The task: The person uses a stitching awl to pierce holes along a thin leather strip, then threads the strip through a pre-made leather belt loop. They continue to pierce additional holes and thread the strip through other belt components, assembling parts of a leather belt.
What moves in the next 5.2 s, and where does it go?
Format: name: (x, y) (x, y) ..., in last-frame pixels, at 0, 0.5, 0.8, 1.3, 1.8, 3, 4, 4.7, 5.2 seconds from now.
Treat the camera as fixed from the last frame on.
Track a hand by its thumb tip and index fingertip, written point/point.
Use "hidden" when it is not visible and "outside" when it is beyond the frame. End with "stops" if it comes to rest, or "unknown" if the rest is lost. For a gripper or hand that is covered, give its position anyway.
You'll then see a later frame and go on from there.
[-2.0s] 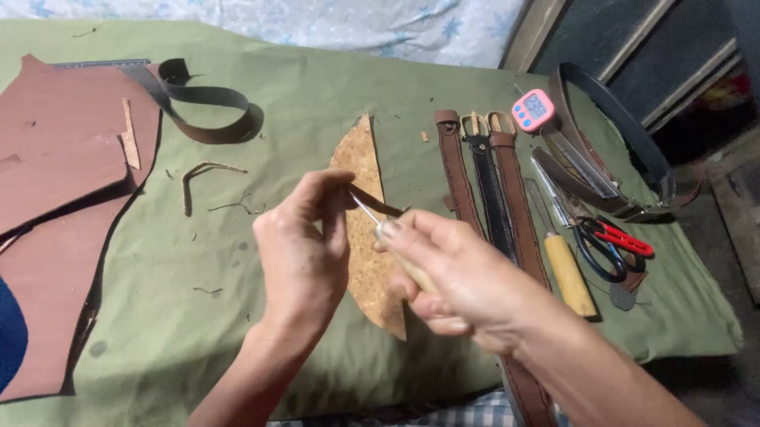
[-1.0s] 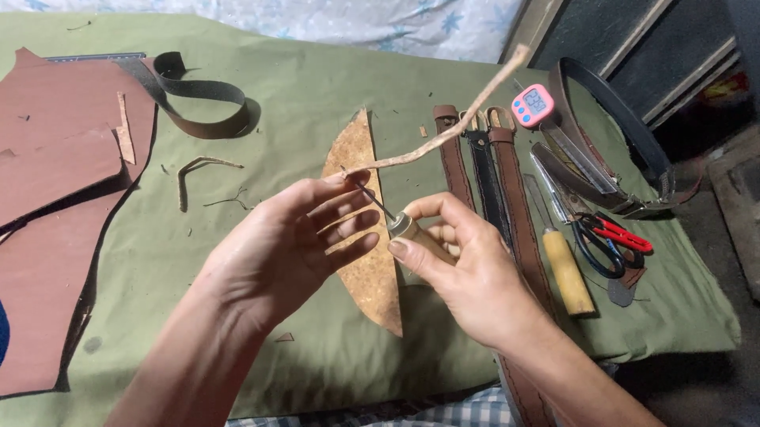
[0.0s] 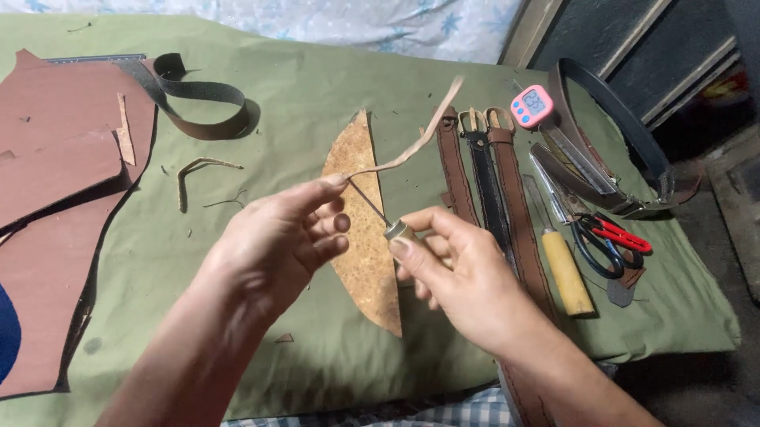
wooden-handled stitching awl: (400, 235) (412, 228) (410, 243) (414, 254) (416, 248) (421, 240) (417, 243) (413, 278) (407, 261)
thin leather strip: (418, 144) (290, 174) (229, 206) (238, 202) (229, 193) (348, 188) (322, 275) (341, 295) (305, 283)
left hand: (344, 180)/(343, 185) (342, 180)/(354, 173) (339, 187)/(354, 181) (354, 200)/(364, 199) (360, 182)/(354, 188) (335, 184)/(345, 184) (347, 208)/(353, 193) (349, 222)/(353, 210) (347, 209)/(361, 208)
right hand: (395, 247)/(396, 239) (422, 217)/(380, 246) (382, 259)/(377, 187) (410, 283)/(365, 172) (402, 269)/(363, 166) (398, 256)/(392, 214) (394, 259)/(395, 234) (408, 248)/(402, 278) (383, 251)/(370, 282)

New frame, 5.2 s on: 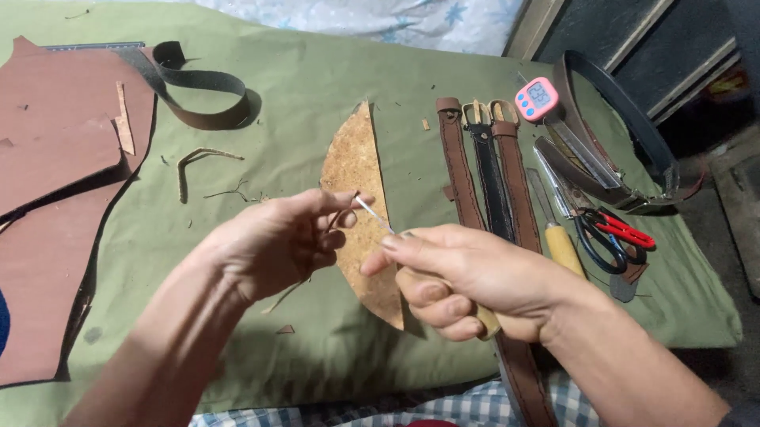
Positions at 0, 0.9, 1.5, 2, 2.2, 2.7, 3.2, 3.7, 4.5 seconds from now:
wooden-handled stitching awl: (410, 253) (456, 249) (452, 197) (473, 232) (453, 197) (510, 277) (454, 230) (415, 225) (394, 217)
thin leather strip: (306, 275) (351, 291) (332, 254) (335, 265) (323, 256) (308, 260) (299, 263) (293, 264) (349, 224)
left hand: (350, 200)/(363, 199) (367, 185)/(381, 176) (358, 156)/(371, 148) (373, 151)/(387, 144) (359, 155)/(369, 145) (187, 68)/(205, 34) (370, 225)/(372, 205) (353, 226)/(362, 221) (355, 230)/(357, 221)
right hand: (385, 242)/(373, 274) (454, 242)/(441, 291) (428, 223)/(437, 205) (475, 191)/(493, 276) (430, 225)/(429, 218) (504, 247)/(555, 321) (456, 230)/(457, 231) (417, 239)/(411, 228) (397, 216)/(394, 214)

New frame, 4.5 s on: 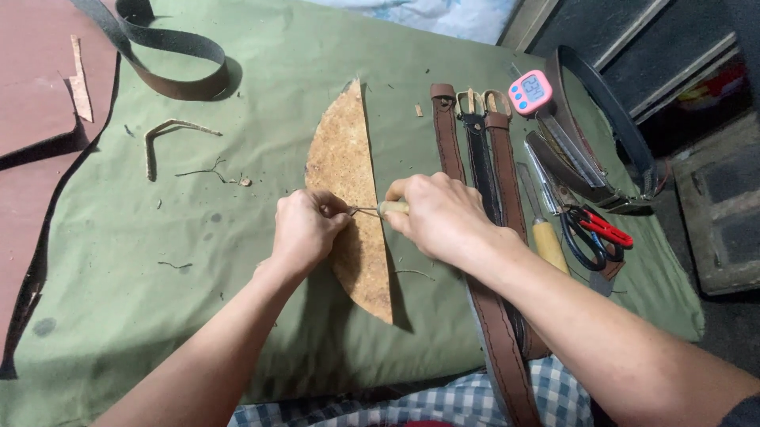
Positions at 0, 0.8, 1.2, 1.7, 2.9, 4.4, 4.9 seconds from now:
wooden-handled stitching awl: (391, 209) (373, 190) (350, 179) (356, 157) (356, 155) (346, 150) (385, 185)
thin leather strip: (338, 213) (347, 212) (267, 250) (269, 251) (269, 256) hidden (288, 279)
tan half-moon leather piece: (348, 196) (348, 196) (348, 196) (348, 196) (348, 196) (348, 196) (383, 232)
flat blade tool with yellow wooden handle: (544, 232) (544, 232) (544, 232) (544, 232) (425, 113) (549, 223) (561, 234)
left hand: (345, 219)/(348, 210) (348, 219)/(345, 210) (360, 205)/(353, 185) (366, 185)/(356, 179) (355, 183)/(342, 194) (358, 176)/(345, 175) (390, 201)/(379, 200)
right hand: (395, 209)/(390, 205) (375, 188)/(383, 199) (372, 196)/(362, 182) (374, 139)/(396, 130) (417, 160)/(418, 158) (538, 236)/(546, 241) (481, 112)/(426, 164)

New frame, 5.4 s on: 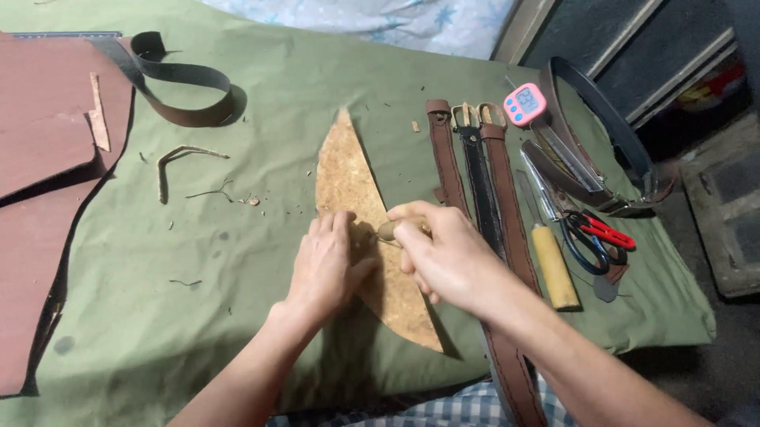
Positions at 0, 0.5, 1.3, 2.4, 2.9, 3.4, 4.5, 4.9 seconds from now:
wooden-handled stitching awl: (393, 230) (419, 185) (449, 194) (412, 201) (403, 222) (410, 226) (408, 230) (400, 225)
thin leather strip: (314, 283) (340, 277) (343, 263) (321, 231) (344, 179) (359, 191) (296, 294) (294, 310)
tan half-moon leather piece: (363, 225) (382, 236) stops
left hand: (371, 270)/(352, 222) (323, 160)/(345, 142) (365, 202)/(360, 206) (351, 167)/(357, 156) (350, 175)/(361, 164) (346, 185)/(372, 174) (348, 189)/(364, 182) (348, 189)/(366, 181)
right hand: (399, 230)/(387, 223) (447, 215)/(418, 172) (481, 227)/(439, 205) (440, 225)/(406, 225) (418, 252)/(398, 235) (431, 230)/(392, 249) (424, 226)/(403, 234) (415, 225)/(385, 254)

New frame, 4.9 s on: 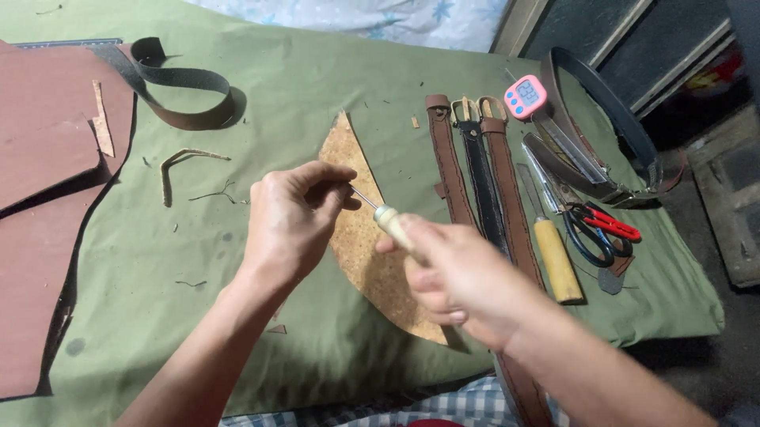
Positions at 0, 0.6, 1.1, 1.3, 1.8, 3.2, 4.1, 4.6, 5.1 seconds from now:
wooden-handled stitching awl: (392, 223) (397, 223) (399, 220) (400, 222) (398, 213) (425, 227) (413, 232) (415, 231) (417, 243)
thin leather strip: (279, 311) (293, 313) (344, 206) (347, 203) (250, 275) (279, 234) (268, 254) (264, 255) (259, 246)
left hand: (338, 189)/(357, 180) (350, 191)/(366, 184) (352, 191)/(372, 185) (358, 191)/(376, 186) (349, 189)/(368, 182) (370, 184)/(376, 173) (368, 201)/(370, 215) (371, 197)/(374, 210) (369, 198)/(374, 206)
right hand: (406, 223)/(378, 252) (409, 213)/(390, 245) (409, 216)/(395, 240) (413, 217)/(385, 246) (398, 212)/(384, 244) (402, 196)/(386, 183) (390, 232)/(392, 191) stops

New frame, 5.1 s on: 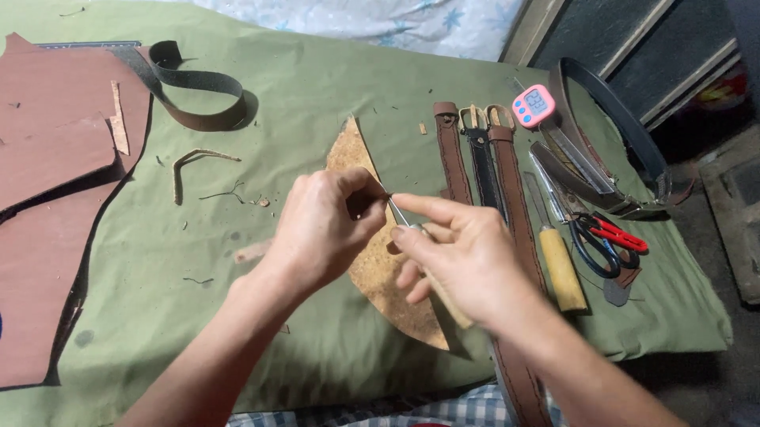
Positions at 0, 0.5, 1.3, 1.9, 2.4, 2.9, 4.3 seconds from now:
wooden-handled stitching awl: (420, 251) (437, 244) (410, 241) (413, 230) (489, 244) (456, 225) (414, 197)
thin leather strip: (264, 249) (366, 201) (273, 271) (276, 264) (288, 230) (300, 162) (237, 149)
left hand: (374, 205)/(379, 213) (378, 195)/(374, 177) (360, 213)/(383, 199) (359, 191)/(375, 177) (344, 179)/(345, 152) (267, 134)/(262, 112) (315, 143)/(323, 146)
right hand: (392, 236)/(392, 198) (408, 217)/(396, 190) (396, 244)/(388, 199) (394, 232)/(386, 199) (475, 218)/(467, 213) (426, 195)/(411, 191) (399, 153)/(364, 150)

